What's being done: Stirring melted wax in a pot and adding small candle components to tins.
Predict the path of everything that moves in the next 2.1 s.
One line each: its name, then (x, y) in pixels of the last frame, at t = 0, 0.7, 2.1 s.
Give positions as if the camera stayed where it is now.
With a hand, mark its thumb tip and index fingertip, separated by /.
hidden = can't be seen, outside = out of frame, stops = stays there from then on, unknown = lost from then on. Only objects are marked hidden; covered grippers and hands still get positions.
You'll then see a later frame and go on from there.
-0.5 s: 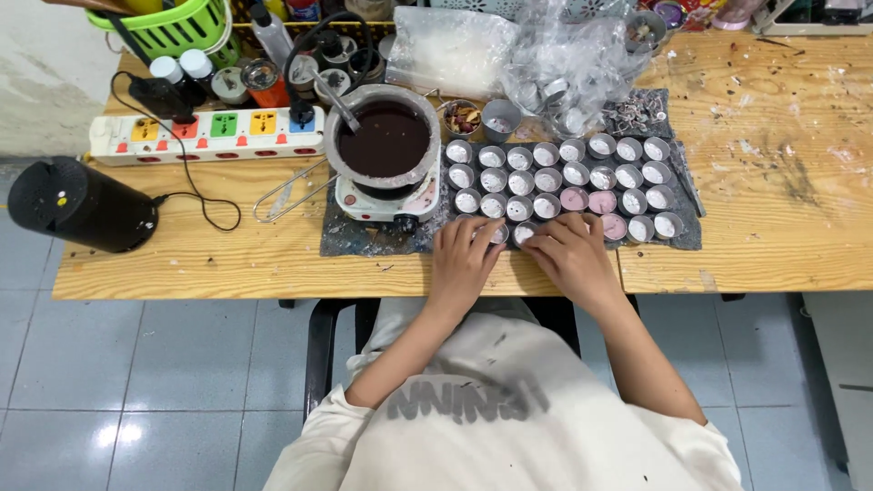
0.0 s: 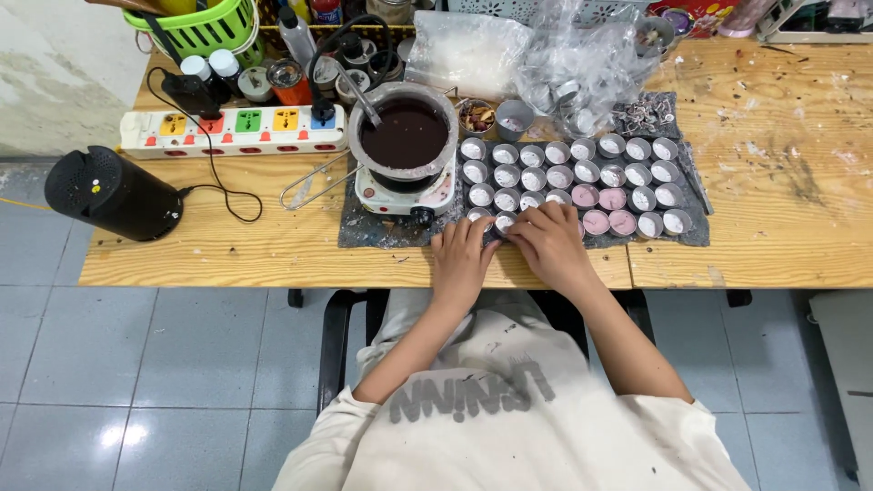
left hand: (498, 246)/(490, 220) (502, 256)/(494, 243) (483, 244)/(479, 233)
right hand: (513, 240)/(510, 233) (503, 240)/(510, 235) (485, 212)/(484, 205)

